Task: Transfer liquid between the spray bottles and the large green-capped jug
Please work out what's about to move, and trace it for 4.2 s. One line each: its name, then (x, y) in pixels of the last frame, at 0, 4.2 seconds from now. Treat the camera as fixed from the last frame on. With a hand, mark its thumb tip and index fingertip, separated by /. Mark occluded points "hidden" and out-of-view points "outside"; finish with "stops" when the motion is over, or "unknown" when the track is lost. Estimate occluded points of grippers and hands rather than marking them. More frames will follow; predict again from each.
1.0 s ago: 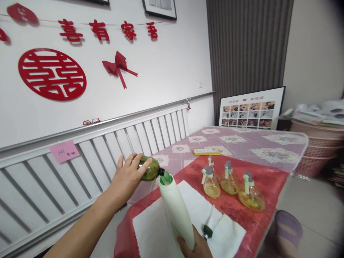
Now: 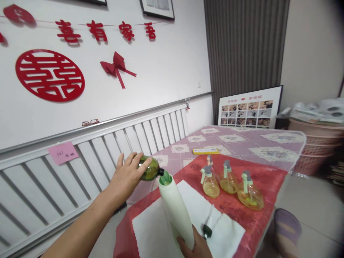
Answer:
dark green round bottle: (148, 169) (152, 158)
left hand: (135, 171)/(150, 159) (155, 164)/(161, 158)

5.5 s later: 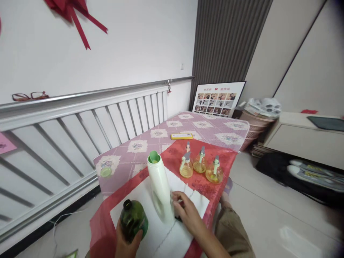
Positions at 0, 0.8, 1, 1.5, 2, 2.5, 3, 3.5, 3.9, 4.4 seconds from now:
black pump head with tube: hidden (187, 214) (192, 209) (165, 187) (141, 202) (144, 206) (145, 207) (143, 208) (143, 208) (140, 207)
right hand: (174, 202)/(171, 197) (193, 212)/(186, 212) (194, 216)/(185, 202) (163, 192)/(162, 180) (139, 207)/(140, 195) (141, 211)/(140, 202) (143, 213)/(142, 202) (141, 217)/(143, 196) (140, 215)/(143, 202) (137, 214)/(140, 199)

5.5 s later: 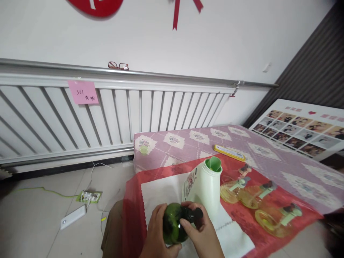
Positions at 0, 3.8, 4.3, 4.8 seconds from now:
dark green round bottle: (175, 224) (153, 183) stops
black pump head with tube: (191, 214) (154, 169) stops
ribbed pale yellow spray bottle: (230, 192) (244, 202) (273, 257) (209, 249)
grey and green trigger spray head: (240, 183) (256, 192) (329, 251) (239, 228)
right hand: (182, 218)/(186, 206) (249, 195)/(247, 189) (284, 243)/(278, 228) (219, 241)/(208, 221)

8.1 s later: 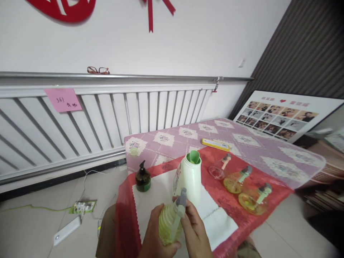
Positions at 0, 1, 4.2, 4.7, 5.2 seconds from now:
ribbed pale yellow spray bottle: (169, 225) (170, 225) (172, 152) (173, 149) (174, 149)
grey and green trigger spray head: (181, 203) (189, 202) (207, 215) stops
left hand: (172, 245)/(162, 206) (172, 246)/(163, 207) (167, 156)/(173, 140) (166, 153)/(176, 138) (166, 152)/(177, 138)

